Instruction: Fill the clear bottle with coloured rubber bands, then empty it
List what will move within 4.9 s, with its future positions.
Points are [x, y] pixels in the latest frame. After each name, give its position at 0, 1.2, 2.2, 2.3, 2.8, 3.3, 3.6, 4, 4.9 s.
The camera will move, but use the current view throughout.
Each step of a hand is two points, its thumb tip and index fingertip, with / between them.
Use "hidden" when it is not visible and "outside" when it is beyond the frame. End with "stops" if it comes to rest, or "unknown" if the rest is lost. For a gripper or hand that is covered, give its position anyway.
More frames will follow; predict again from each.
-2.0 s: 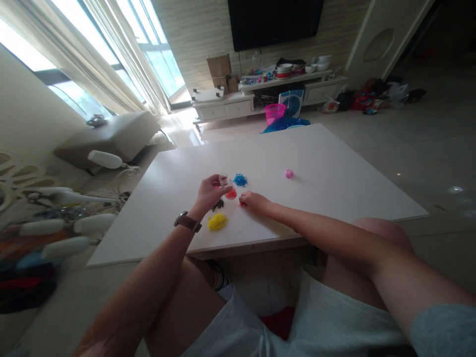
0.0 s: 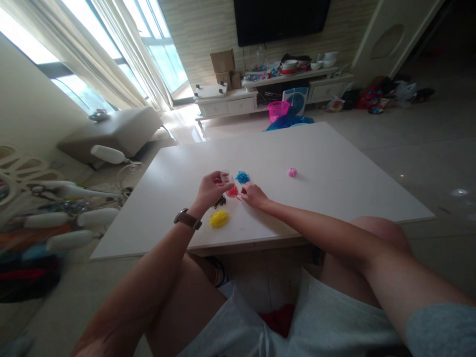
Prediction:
clear bottle: [230, 185] [234, 189] [220, 177] [221, 177] [223, 179] [227, 182] [232, 187] [235, 190] [235, 190]
pinch of red rubber bands: [239, 197] [241, 184] hidden hidden hidden hidden hidden hidden hidden
bunch of yellow rubber bands: hidden hidden hidden hidden [222, 214] [240, 189] [244, 183] [243, 186] [243, 188]
left hand: [234, 185]/[229, 182] [239, 196]/[241, 189] [225, 174]/[218, 173] [226, 175]/[220, 174] [228, 177]/[221, 175] [231, 187]/[229, 179] [233, 193]/[235, 183] [236, 196]/[240, 188] [238, 196]/[239, 192]
right hand: [241, 195]/[242, 196] [245, 186]/[245, 189] [236, 213]/[235, 211] [231, 225]/[228, 222] [227, 226]/[222, 220] [245, 192]/[242, 194] [249, 185]/[245, 186] [248, 188]/[245, 189] [247, 187]/[241, 190]

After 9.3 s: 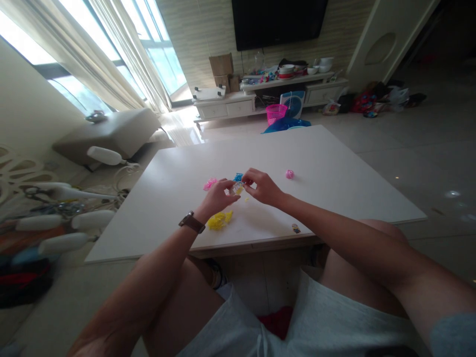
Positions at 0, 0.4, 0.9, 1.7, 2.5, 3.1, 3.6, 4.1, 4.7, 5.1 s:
clear bottle: [236, 190] [231, 187] [228, 188] [235, 190] [225, 185] [225, 187] [235, 191] [236, 192] [237, 191] [242, 195]
bunch of yellow rubber bands: [239, 190] [232, 193] [229, 196] hidden hidden hidden hidden hidden hidden hidden
single yellow rubber band: [248, 198] [248, 198] [246, 202] [240, 184] hidden hidden hidden hidden hidden hidden
bunch of yellow rubber bands: hidden hidden hidden hidden [228, 217] [245, 187] [244, 188] [242, 190] hidden hidden
left hand: [239, 196]/[238, 190] [237, 186]/[232, 183] [234, 188]/[230, 184] [239, 197]/[241, 190] [229, 184]/[226, 181] [226, 191]/[228, 181] [236, 199]/[240, 188] [238, 199]/[241, 189] [242, 191]/[240, 184] [246, 201]/[242, 184]
right hand: [246, 185]/[244, 186] [250, 205]/[242, 201] [251, 202]/[248, 207] [242, 186]/[241, 186] [230, 218]/[229, 219] [248, 186]/[247, 187] [247, 186]/[246, 189] [247, 189]/[244, 191] [245, 183]/[241, 180] [241, 193]/[240, 187]

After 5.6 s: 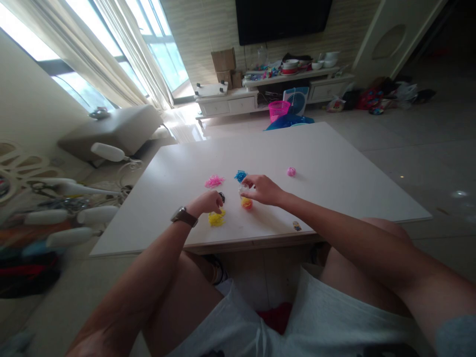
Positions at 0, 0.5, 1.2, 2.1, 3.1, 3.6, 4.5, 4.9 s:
bunch of yellow rubber bands: [220, 212] [222, 213] [231, 193] [238, 189] [241, 193] [242, 194] hidden hidden
left hand: [219, 213]/[221, 209] [219, 215]/[220, 214] [233, 195]/[230, 195] [235, 191]/[240, 190] [240, 191]/[246, 193] [238, 188]/[246, 193] [236, 188]/[241, 189] [221, 220]/[225, 210]

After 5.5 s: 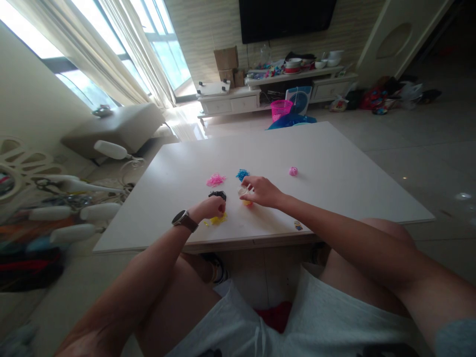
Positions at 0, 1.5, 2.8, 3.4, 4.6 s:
clear bottle: [247, 196] [246, 197] [246, 197] [257, 185] [263, 186]
bunch of yellow rubber bands: [222, 216] [240, 191] [244, 191] hidden hidden
left hand: [221, 215]/[222, 215] [237, 190]/[238, 192] [243, 189]/[246, 187] [234, 199]/[236, 197] [249, 204]/[253, 196]
right hand: [241, 198]/[243, 190] [240, 198]/[242, 190] [240, 198]/[240, 190] [254, 181]/[257, 175] [261, 185]/[258, 179]

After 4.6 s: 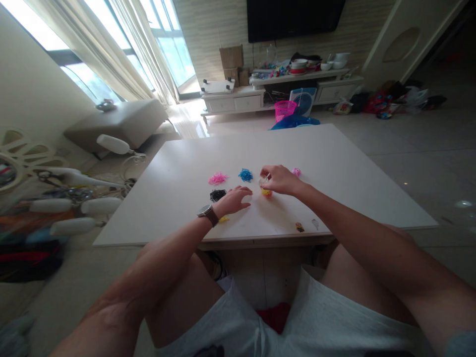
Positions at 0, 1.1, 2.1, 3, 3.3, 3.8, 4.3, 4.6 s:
clear bottle: [266, 186] [255, 194] stops
bunch of yellow rubber bands: hidden [221, 213] [228, 201] [241, 191] [243, 192] [244, 192] [246, 195] hidden
left hand: [250, 204]/[254, 196] [218, 216]/[218, 209] [226, 202]/[226, 202] [237, 191]/[238, 193] [241, 193]/[243, 194] [241, 192]/[242, 193] [243, 190]/[245, 192] [231, 204]/[234, 203]
right hand: [263, 185]/[260, 179] [253, 195]/[252, 189] [252, 195]/[251, 189] [243, 200]/[242, 191] [242, 201]/[242, 193] [242, 201]/[242, 193] [242, 200]/[243, 193] [248, 195]/[248, 189]

